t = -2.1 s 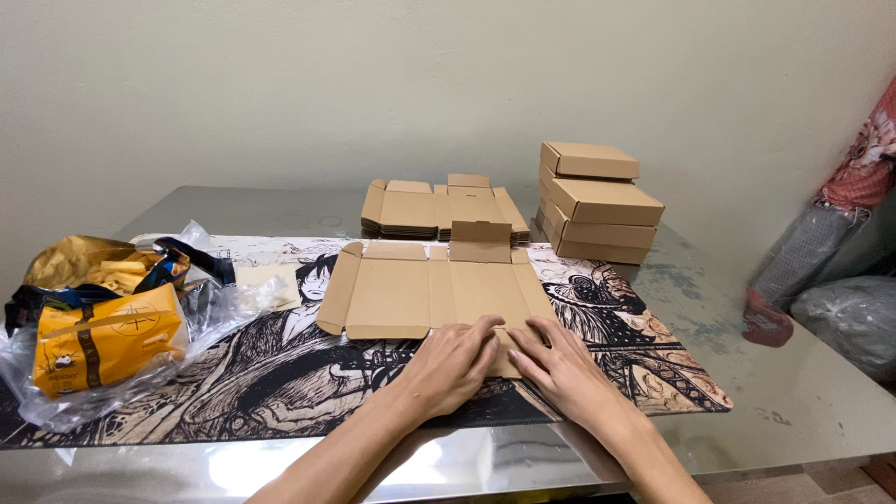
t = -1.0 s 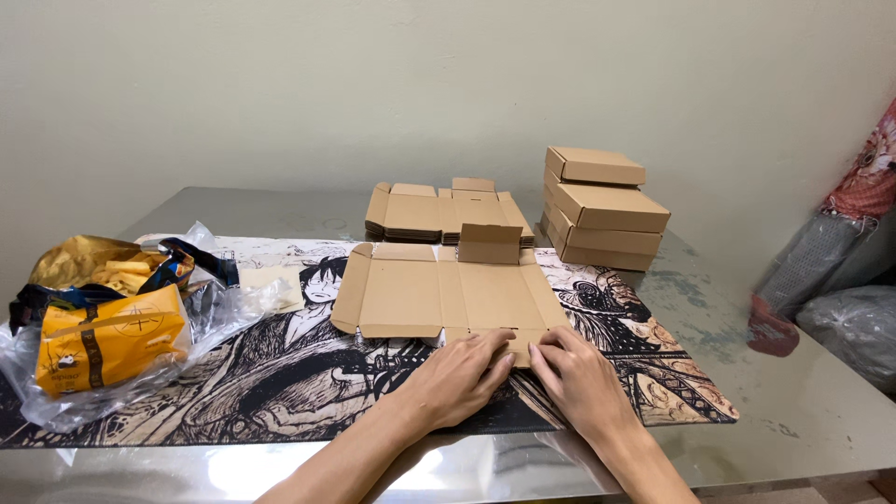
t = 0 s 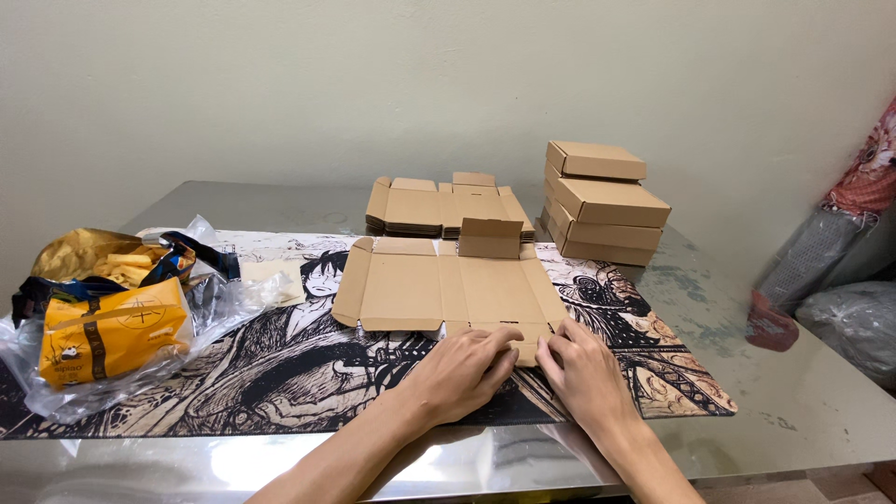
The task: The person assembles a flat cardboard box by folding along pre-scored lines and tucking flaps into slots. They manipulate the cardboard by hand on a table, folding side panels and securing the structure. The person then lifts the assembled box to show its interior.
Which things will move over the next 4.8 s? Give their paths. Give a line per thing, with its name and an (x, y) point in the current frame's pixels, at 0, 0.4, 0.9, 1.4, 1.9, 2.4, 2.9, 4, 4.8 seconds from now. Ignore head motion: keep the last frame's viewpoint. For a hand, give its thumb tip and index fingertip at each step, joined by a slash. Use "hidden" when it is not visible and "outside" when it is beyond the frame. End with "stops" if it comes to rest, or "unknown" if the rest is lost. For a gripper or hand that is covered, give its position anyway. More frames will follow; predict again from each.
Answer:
flat brown cardboard box blank: (449, 286) (453, 289) (455, 289) (462, 294) (464, 295) (464, 295) (464, 295) (468, 295) (475, 296)
left hand: (516, 361)/(520, 347) (528, 376)/(526, 353) (528, 376)/(528, 355) (526, 367)/(525, 346) (525, 371)/(521, 357) (527, 369)/(520, 361) (525, 368)/(516, 364) (426, 381)/(425, 348) (442, 396)/(437, 359)
right hand: (541, 349)/(551, 363) (550, 348)/(560, 364) (532, 353)/(542, 367) (540, 354)/(551, 367) (528, 365)/(540, 373) (527, 363)/(542, 374) (523, 367)/(531, 368) (525, 385)/(515, 353) (496, 377)/(493, 352)

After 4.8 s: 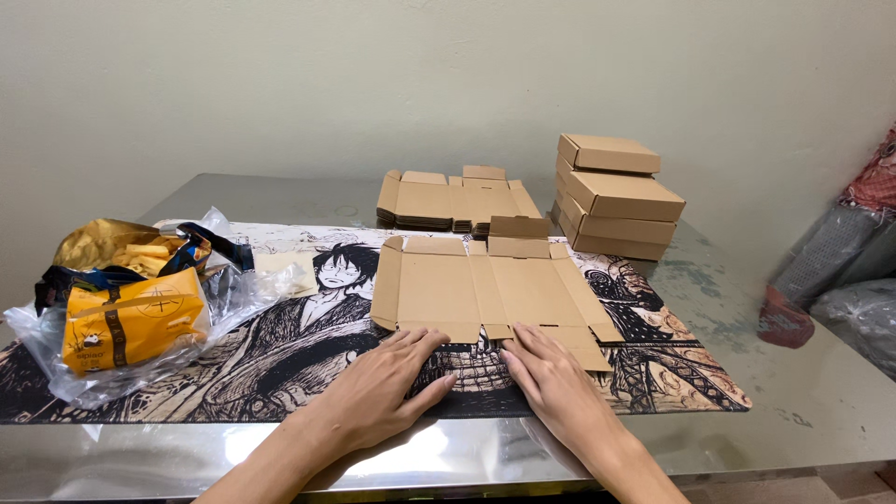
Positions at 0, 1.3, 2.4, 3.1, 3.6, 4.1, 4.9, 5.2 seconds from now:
flat brown cardboard box blank: (487, 288) (492, 290) (492, 289) (496, 290) (506, 293) stops
left hand: (455, 387)/(450, 350) (457, 394)/(453, 356) (456, 393)/(453, 356) (460, 398)/(454, 358) (461, 396)/(454, 366) (465, 403)/(456, 365) stops
right hand: (508, 369)/(504, 345) (508, 367)/(508, 336) (496, 366)/(495, 331) (497, 364)/(501, 330) (499, 361)/(506, 347) (488, 367)/(486, 353) (476, 379)/(474, 342) (469, 382)/(462, 344)

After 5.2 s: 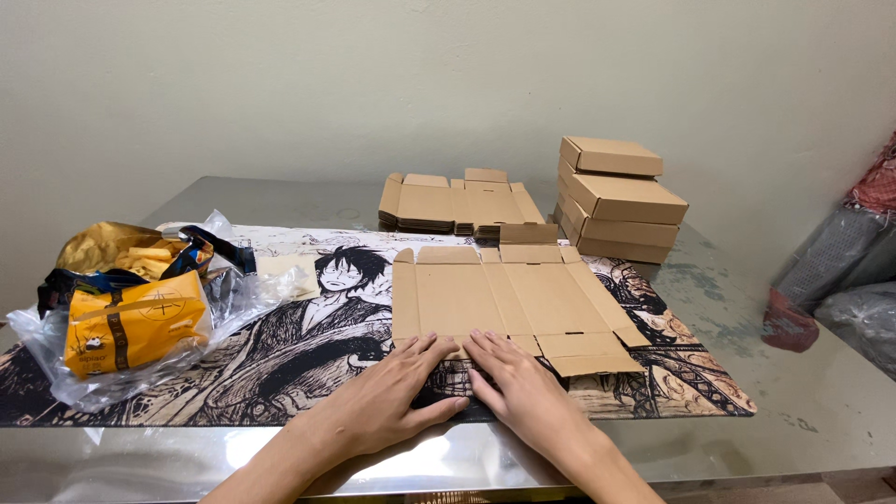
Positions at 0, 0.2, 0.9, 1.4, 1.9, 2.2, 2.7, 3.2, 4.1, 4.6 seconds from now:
flat brown cardboard box blank: (507, 298) (507, 298) (495, 298) (480, 300) (473, 307) (471, 310) (457, 317) (451, 302) stops
left hand: (466, 409)/(460, 369) (466, 411)/(461, 360) (467, 404)/(452, 371) (450, 367)/(435, 384) (430, 346)/(414, 368) (420, 339)/(405, 357) (451, 375)/(408, 322) (435, 363)/(434, 345) (437, 375)/(427, 327) (438, 368)/(430, 332)
right hand: (471, 386)/(464, 347) (463, 379)/(463, 346) (458, 389)/(445, 353) (458, 401)/(442, 367) (462, 411)/(437, 383) (485, 384)/(472, 382) (500, 371)/(499, 381) (507, 372)/(513, 324) (526, 356)/(517, 333) (520, 360)/(517, 334)

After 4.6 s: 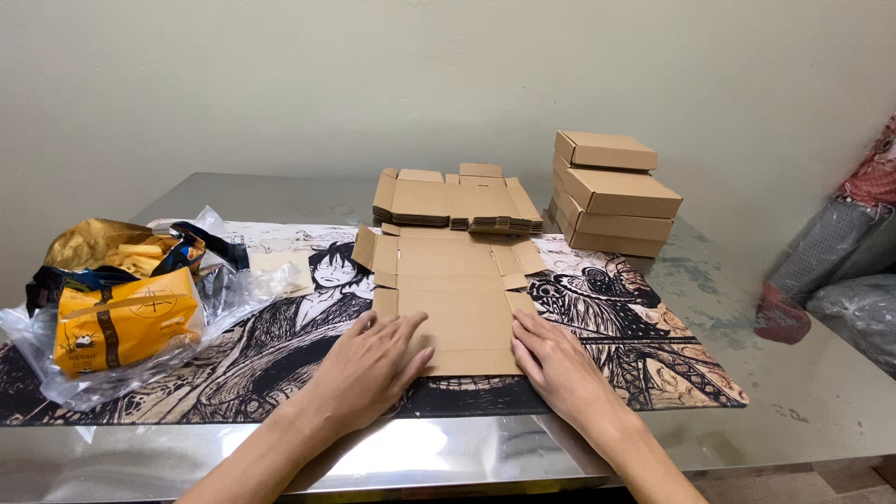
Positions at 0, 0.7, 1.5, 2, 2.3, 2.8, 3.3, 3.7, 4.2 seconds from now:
flat brown cardboard box blank: (449, 291) (451, 288) (452, 290) (461, 294) (458, 302) (458, 305) (457, 322) (452, 322) (459, 328)
left hand: (433, 363)/(424, 328) (438, 368)/(428, 323) (433, 358)/(429, 336) (454, 401)/(466, 373) (499, 459)/(518, 422) (518, 487)/(538, 417) (405, 335)/(399, 302) (421, 361)/(398, 313) (414, 373)/(442, 335)
right hand: (515, 354)/(512, 328) (512, 348)/(520, 347) (534, 364)/(535, 384) (560, 350)/(567, 365) (558, 344)/(576, 366) (527, 375)/(562, 334) (562, 379)/(562, 322) (556, 357)/(563, 318) (561, 338)/(569, 317)

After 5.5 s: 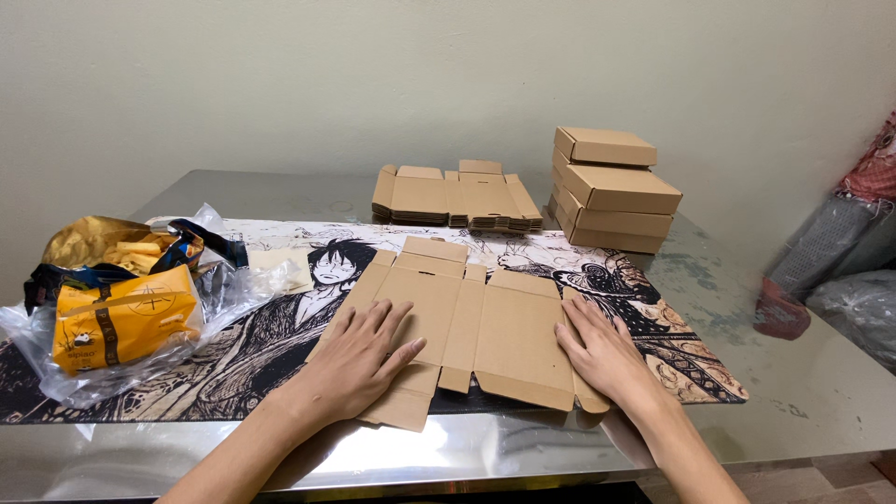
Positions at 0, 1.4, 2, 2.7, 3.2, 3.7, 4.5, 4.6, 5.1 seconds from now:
left hand: (420, 356)/(412, 312) (420, 356)/(412, 316) (419, 356)/(411, 316) (439, 377)/(444, 331) (454, 398)/(443, 324) (455, 391)/(441, 322) stops
right hand: (559, 333)/(565, 309) (555, 333)/(554, 305) (560, 331)/(575, 304) (560, 331)/(562, 304) (562, 332)/(559, 320) (561, 332)/(553, 311) (568, 366)/(550, 322) (569, 372)/(550, 324) (574, 388)/(549, 324)

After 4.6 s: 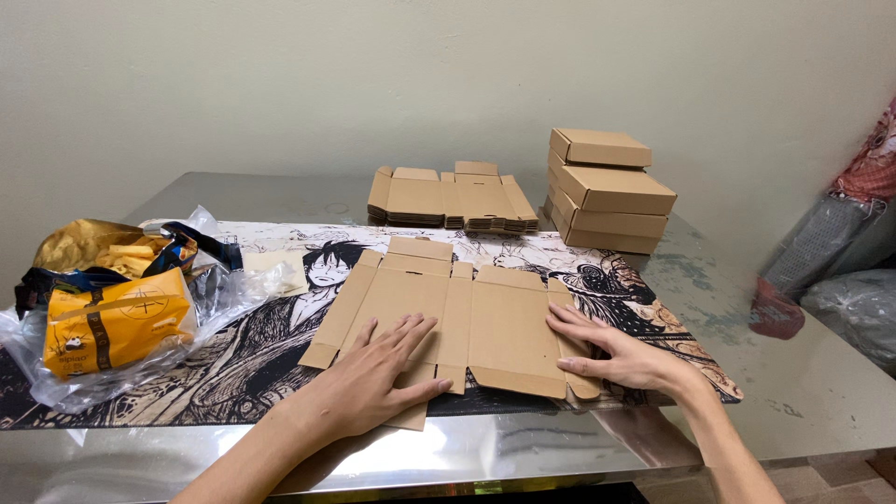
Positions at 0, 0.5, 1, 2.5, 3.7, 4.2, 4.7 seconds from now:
right hand: (565, 373)/(546, 325) (570, 389)/(544, 325) (556, 365)/(530, 329) (537, 371)/(506, 287) (475, 364)/(443, 284) (458, 366)/(424, 279) (455, 375)/(437, 286)

